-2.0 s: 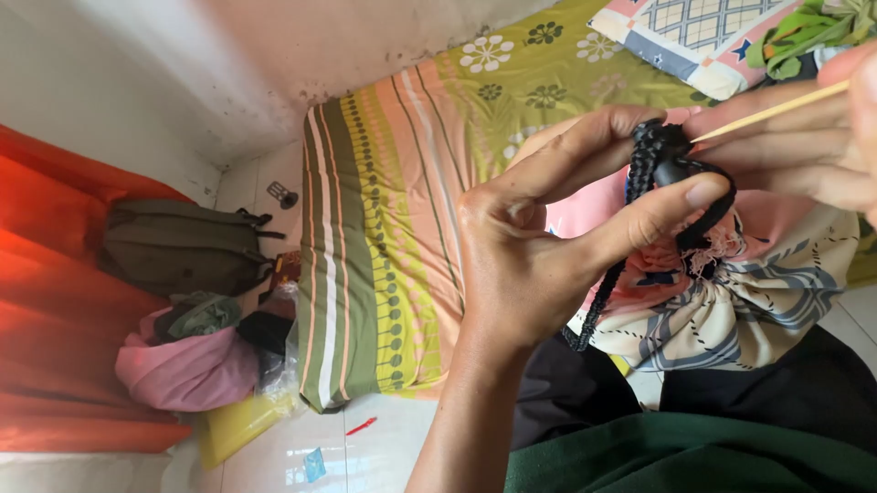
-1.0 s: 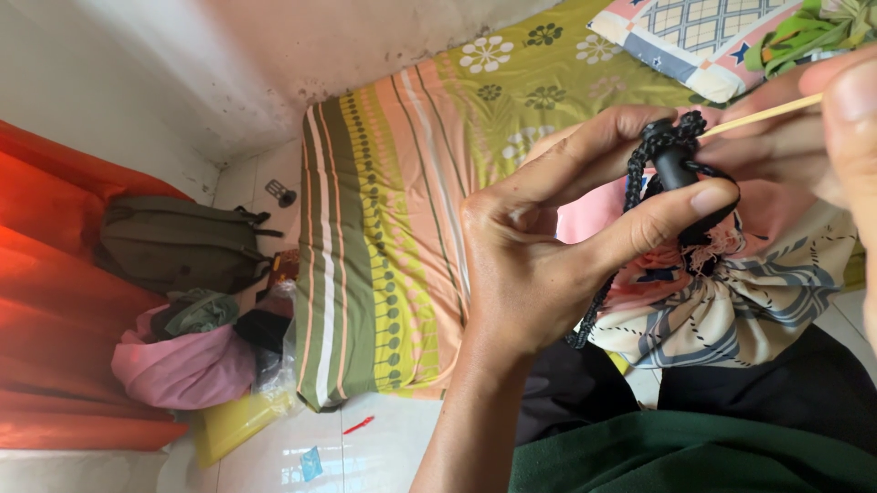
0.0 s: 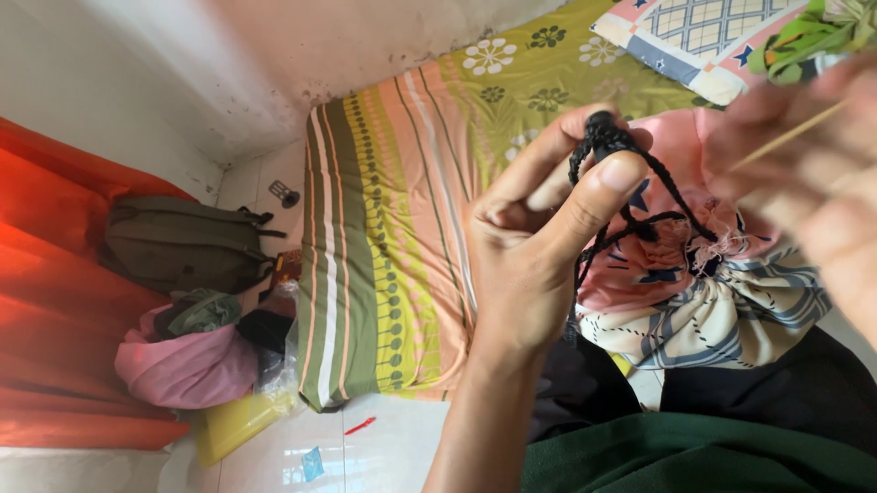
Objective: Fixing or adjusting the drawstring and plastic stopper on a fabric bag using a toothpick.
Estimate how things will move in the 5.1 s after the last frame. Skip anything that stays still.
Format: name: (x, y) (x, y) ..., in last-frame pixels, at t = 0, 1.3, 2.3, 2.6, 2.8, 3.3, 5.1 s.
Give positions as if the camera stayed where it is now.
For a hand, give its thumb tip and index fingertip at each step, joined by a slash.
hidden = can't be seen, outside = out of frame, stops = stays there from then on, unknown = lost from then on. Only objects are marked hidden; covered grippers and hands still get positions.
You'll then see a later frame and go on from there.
wooden toothpick: (787, 137) (848, 101) (814, 169) (807, 184) hidden hidden hidden
black plastic cord stopper: (610, 141) (670, 146) (666, 169) (650, 173) (596, 196) (576, 177) (603, 96)
black braided drawstring: (667, 188) (699, 211) (690, 233) (681, 234) (653, 263) (618, 249) (697, 150)
left hand: (617, 185)/(602, 144) (692, 202)/(658, 132) (693, 213)/(647, 152) (672, 208)/(632, 174) (614, 219)/(588, 197) (584, 204)/(557, 183) (598, 119)/(580, 113)
right hand: (859, 108)/(823, 92) (698, 133)/(705, 119) (712, 136)/(658, 151) (760, 128)/(695, 152) (743, 217)/(736, 207) (519, 389)/(502, 359) (666, 66)/(642, 61)

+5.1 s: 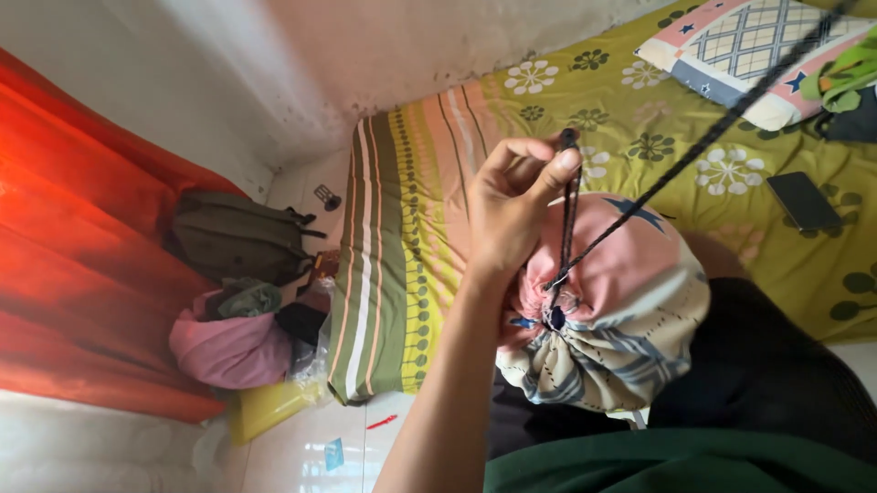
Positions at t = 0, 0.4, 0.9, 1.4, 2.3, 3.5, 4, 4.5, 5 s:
wooden toothpick: hidden hidden hidden hidden (700, 181) (683, 223) (677, 150) (635, 204) (629, 206)
black plastic cord stopper: (567, 141) (566, 148) (562, 120) (575, 184) (588, 218) (597, 226) (602, 228) (606, 229) (609, 232)
black braided drawstring: (644, 199) (609, 214) (616, 198) (625, 237) (629, 258) stops
pink and cream patterned fabric bag: (603, 301) (625, 276) (608, 267) (629, 303) (638, 316) stops
left hand: (561, 162)/(547, 155) (569, 164)/(553, 147) (552, 149)/(542, 126) (582, 207)/(554, 177) (605, 243)/(575, 190) (610, 252)/(591, 207) (614, 254)/(597, 214) (617, 255)/(601, 217) (619, 253)/(605, 224)
right hand: (599, 126)/(591, 115) (646, 184)/(636, 169) unknown

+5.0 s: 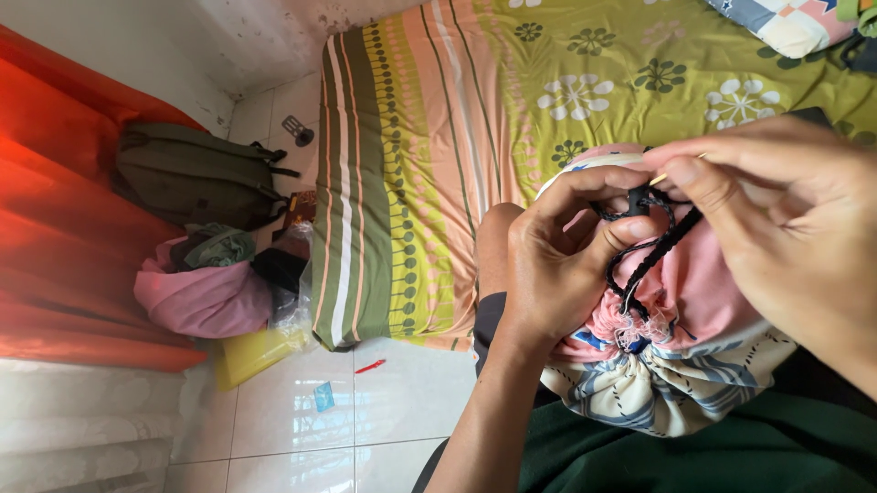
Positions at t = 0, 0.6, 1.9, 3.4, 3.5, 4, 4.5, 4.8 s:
wooden toothpick: (678, 168) (686, 166) (717, 159) (698, 167) (705, 169) (690, 174) (722, 164) (710, 164)
right hand: (677, 167)/(662, 153) (697, 157)/(677, 150) (725, 145)/(708, 143) (719, 152)/(708, 143) (726, 152)/(709, 146) (708, 162)/(687, 157) (744, 139)/(727, 137) (731, 138)/(715, 137)

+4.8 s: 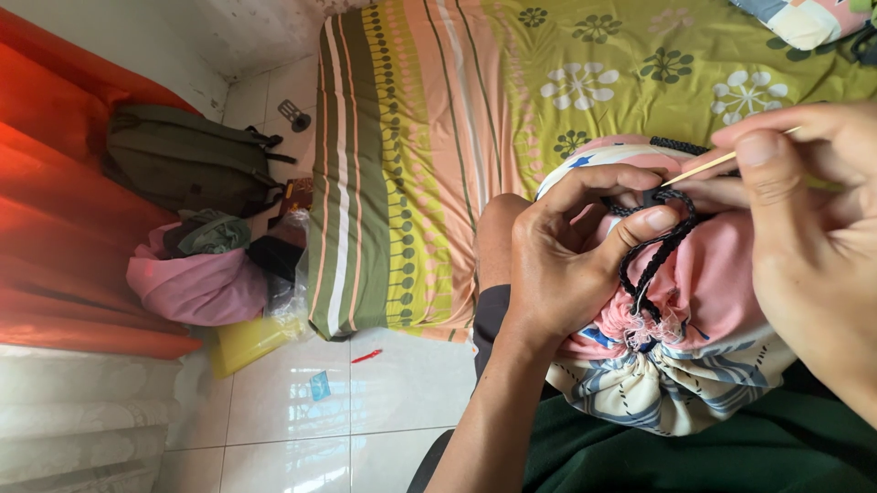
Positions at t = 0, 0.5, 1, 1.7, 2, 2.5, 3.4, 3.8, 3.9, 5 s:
wooden toothpick: (728, 157) (693, 166) (785, 139) (733, 158) (717, 156) (698, 163) (714, 163) (718, 167) (715, 168) (684, 173)
black braided drawstring: (667, 246) (669, 247) (676, 239) (669, 246) (665, 253) (662, 252) (664, 252) (669, 258) (669, 258) (687, 242)
left hand: (666, 218)/(655, 191) (667, 220)/(651, 187) (665, 218)/(657, 198) (667, 219)/(653, 194) (670, 218)/(659, 189) (668, 223)/(655, 192) (665, 220)/(634, 181) (673, 232)/(657, 198) (672, 227)/(661, 196) (671, 226)/(622, 219)
right hand: (753, 131)/(733, 130) (701, 153)/(692, 151) outside/(804, 84) (766, 128)/(737, 134) (739, 127)/(712, 133) (705, 149)/(685, 144) (736, 139)/(710, 140) (729, 147)/(714, 142) (734, 152)/(718, 143) (720, 200)/(696, 170)

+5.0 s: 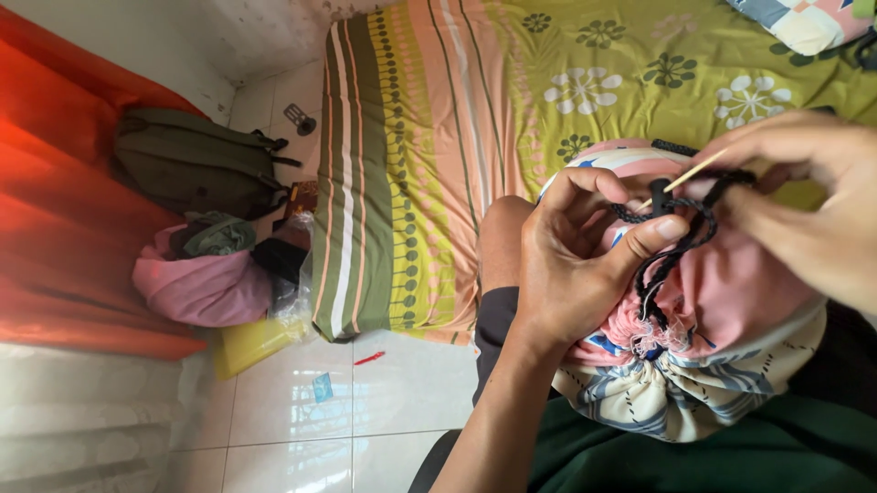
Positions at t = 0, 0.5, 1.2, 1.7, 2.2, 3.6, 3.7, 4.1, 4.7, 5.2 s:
wooden toothpick: (682, 177) (671, 110) (722, 76) (728, 113) (784, 95) (580, 132) (579, 144) (619, 154) (595, 171) (585, 172)
black plastic cord stopper: (660, 197) (646, 148) (684, 118) (695, 153) (673, 172) (569, 164) (574, 168) (600, 184) (583, 190) (580, 185)
black braided drawstring: (685, 244) (766, 240) (777, 278) (765, 288) (766, 289) (746, 279) (747, 274) (741, 281) (716, 287) (720, 285)
pink and cream patterned fabric bag: (684, 301) (689, 314) (713, 348) (714, 332) stops
left hand: (668, 227)/(620, 220) (659, 175)/(618, 156) (702, 152)/(664, 103) (724, 189)/(665, 121) (690, 206)/(640, 142) (590, 133)/(605, 150) (599, 133)/(615, 140) (673, 137)/(700, 117) (648, 137)/(662, 167) (612, 131)/(648, 148)

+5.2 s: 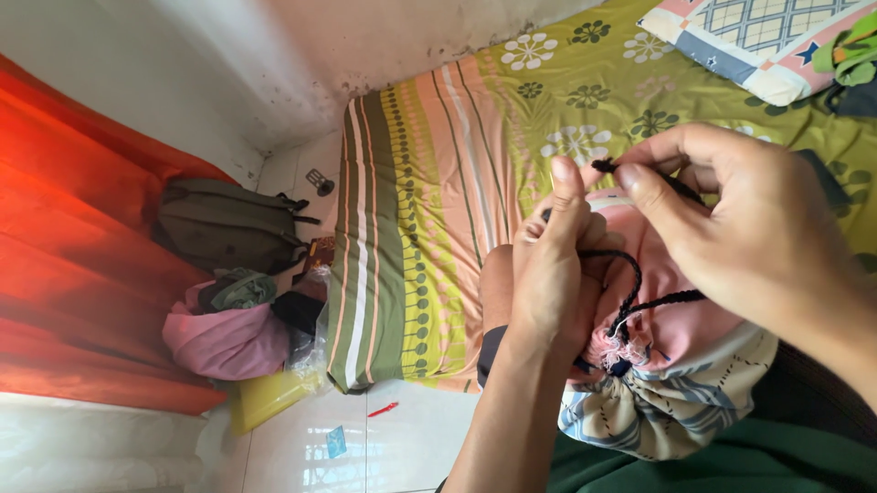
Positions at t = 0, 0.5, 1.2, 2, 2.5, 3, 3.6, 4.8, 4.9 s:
wooden toothpick: (553, 204) (545, 205) (552, 208) (535, 225) (573, 211) (557, 205) (561, 188) (609, 150) (609, 151)
black plastic cord stopper: (547, 215) (539, 227) (549, 229) (533, 246) (561, 234) (564, 225) (584, 209) (606, 183) (602, 182)
black braided drawstring: (674, 297) (681, 295) (667, 303) (644, 316) (668, 305) (688, 295) (681, 294) stops
left hand: (567, 170)/(601, 182) (576, 177)/(600, 196) (581, 185)/(602, 193) (578, 199)/(600, 215) (634, 216)/(625, 222) (543, 199)/(564, 194) (542, 182)/(583, 180) (619, 218)/(603, 147) (598, 214)/(602, 150)
right hand: (628, 182)/(628, 166) (624, 207)/(613, 213) (628, 204)/(628, 186) (615, 230)/(606, 215) (608, 207)/(609, 202) (697, 143)/(665, 171) (652, 160)/(619, 154) (638, 195)/(618, 205) (634, 195)/(614, 207)

